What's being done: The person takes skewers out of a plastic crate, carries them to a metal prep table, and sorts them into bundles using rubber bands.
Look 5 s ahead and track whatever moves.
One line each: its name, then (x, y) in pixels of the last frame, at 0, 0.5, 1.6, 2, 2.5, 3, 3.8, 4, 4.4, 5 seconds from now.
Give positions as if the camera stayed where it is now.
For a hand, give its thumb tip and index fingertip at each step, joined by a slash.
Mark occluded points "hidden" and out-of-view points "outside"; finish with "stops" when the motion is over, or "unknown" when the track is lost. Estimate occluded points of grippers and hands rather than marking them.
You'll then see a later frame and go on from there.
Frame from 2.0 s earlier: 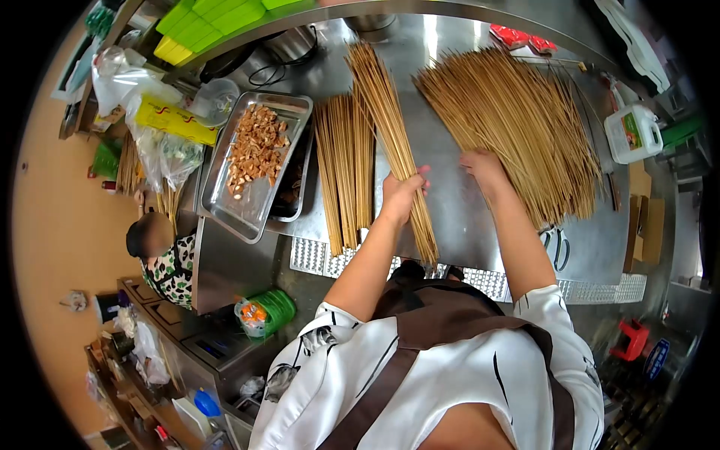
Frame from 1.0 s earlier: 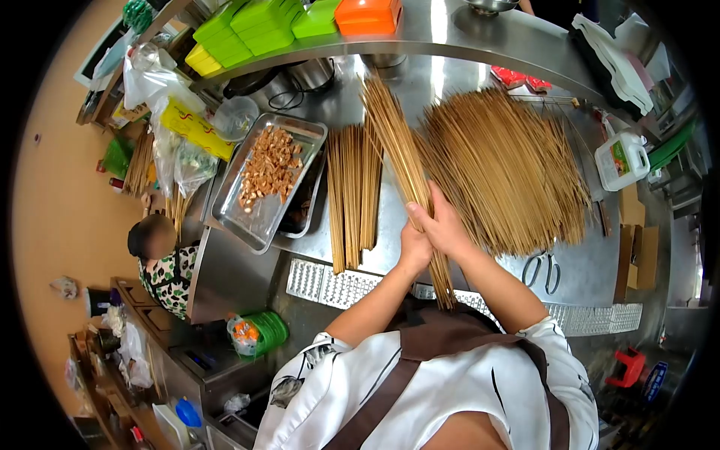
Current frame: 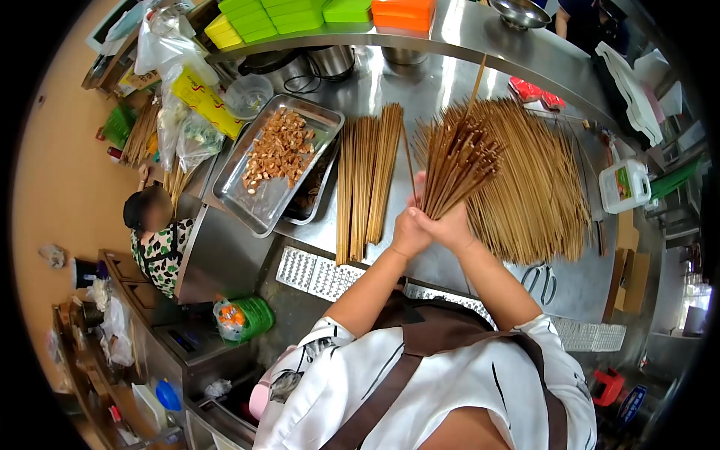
bundle of bamboo skewers: (450, 174) (489, 163) (445, 204) (369, 194) (336, 220) (350, 217) (370, 187) (386, 182) (391, 178) (414, 171)
left hand: (439, 215)/(434, 192) (460, 241)/(459, 220) (451, 281)/(445, 276) (406, 280)/(400, 271) (395, 293)/(389, 286) (404, 299)/(398, 296) (416, 284)/(412, 279) (424, 279)/(419, 274) (424, 272)/(419, 266) (440, 278)/(437, 270)
right hand: (414, 210)/(422, 179) (444, 219)/(443, 173) (455, 171)/(437, 173) (444, 322)/(440, 324) (446, 331)/(450, 330) (465, 329)/(470, 328) (481, 336)/(482, 338) (480, 338)/(485, 341) (497, 330)/(490, 322) (483, 343)/(480, 337)

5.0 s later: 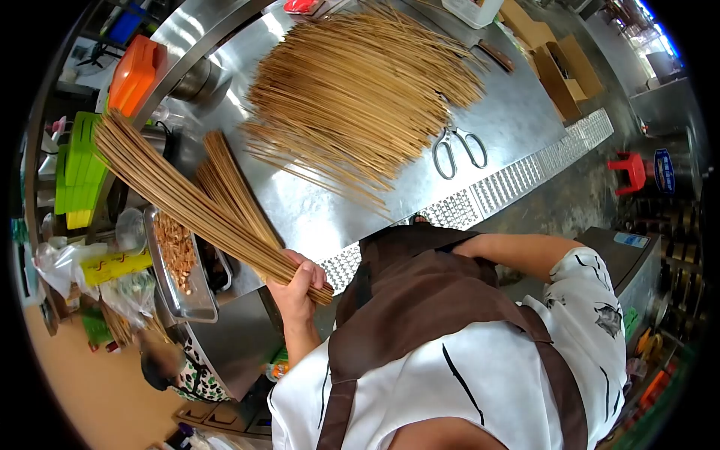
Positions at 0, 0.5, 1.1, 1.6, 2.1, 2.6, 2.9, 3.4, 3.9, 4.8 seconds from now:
bundle of bamboo skewers: (200, 216) (217, 197) (241, 178) (253, 178) (257, 194) (249, 206) (241, 211) (222, 233) (221, 210) (219, 201)
clump of yellow rubber bands: hidden hidden (484, 245) (489, 245) (478, 235) (494, 228) (496, 206) (491, 141) (497, 108) (501, 102)
blue rubber glove: (456, 243) (462, 239) (475, 242) (488, 242) (473, 230) (474, 231) (476, 216) (462, 177) (462, 177) (452, 216)
left hand: (308, 264)/(300, 259) (313, 247)/(306, 240) (325, 233)/(319, 229) (337, 233)/(330, 229) (340, 247)/(332, 243) (332, 251)/(326, 251) (329, 251)/(324, 251) (311, 247)/(304, 246) (311, 236)/(304, 236) (312, 240)/(305, 240)
right hand: (447, 254)/(443, 248) (460, 235)/(456, 242) (482, 248)/(480, 240) (497, 252)/(503, 244) (496, 239)/(491, 233) (499, 215)/(493, 217) (506, 192)/(498, 193) (506, 126)/(500, 128) (511, 104)/(508, 98) (472, 234)/(474, 241)

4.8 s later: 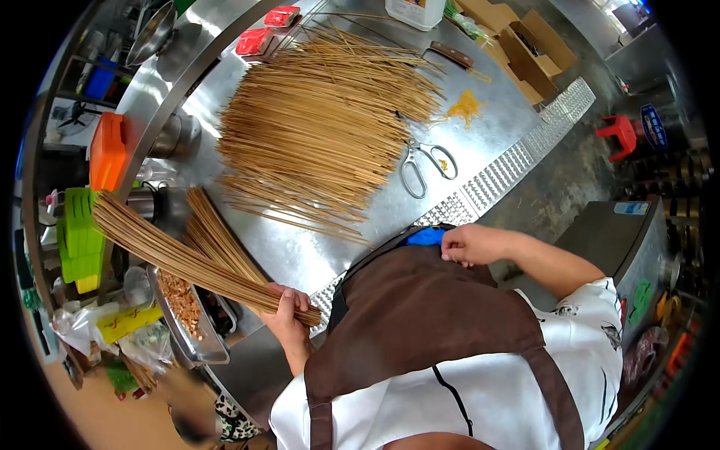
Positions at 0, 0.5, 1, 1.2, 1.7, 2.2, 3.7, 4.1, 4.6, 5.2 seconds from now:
bundle of bamboo skewers: (200, 268) (212, 252) (236, 274) (241, 282) (231, 276) (254, 247) (227, 250) (267, 261) (269, 276) (270, 269)
blue rubber glove: (426, 237) (467, 251) (455, 258) stops
left hand: (288, 289)/(283, 289) (301, 276)/(294, 276) (331, 296)/(324, 292) (328, 299)/(323, 295) (314, 298)/(307, 293) (329, 281)/(327, 276) (328, 292)/(324, 289) (319, 285)/(322, 279) (327, 320)/(315, 321) (322, 322)/(316, 326)
right hand: (445, 255)/(450, 260) (483, 259)/(480, 257) (439, 116)/(435, 107) (436, 116)/(436, 108) (444, 115)/(449, 113) (330, 270)/(333, 268) (331, 316)/(318, 302) (332, 305)/(333, 304) (312, 304)/(313, 311) (303, 310)/(304, 315)

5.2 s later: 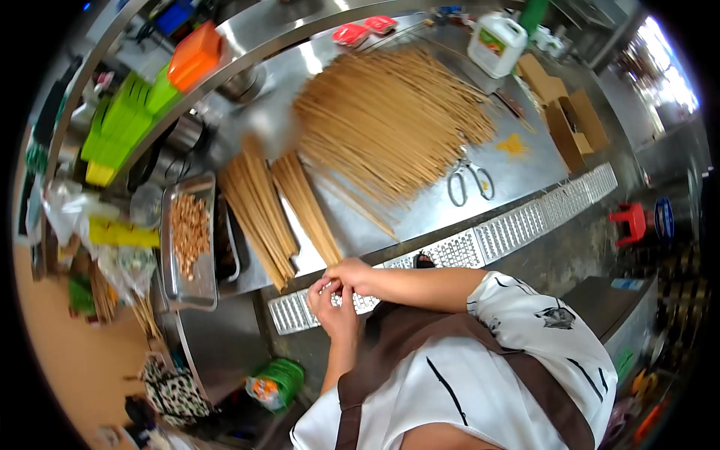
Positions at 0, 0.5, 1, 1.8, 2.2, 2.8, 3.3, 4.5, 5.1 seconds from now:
bundle of bamboo skewers: (312, 219) (305, 217) (317, 217) (287, 201) (277, 204) (211, 187) (255, 217) (194, 264) (248, 238)
single yellow rubber band: hidden hidden hidden hidden (389, 255) (354, 196) (354, 221) (312, 230) (314, 244)
left hand: (344, 285)/(338, 287) (323, 287)/(318, 284) (288, 288)/(281, 279) (363, 254)/(369, 235) (344, 253)/(341, 237) (343, 201)/(326, 194) (337, 228)/(339, 226) (292, 222)/(289, 218) (301, 233)/(306, 231)
right hand: (324, 273)/(323, 278) (303, 281)/(303, 285) (325, 274)/(336, 275) (376, 299)/(371, 295) (400, 268)/(414, 267) (367, 221)/(365, 192) (392, 194)/(381, 197) (316, 221)/(310, 225) (331, 228)/(320, 241)

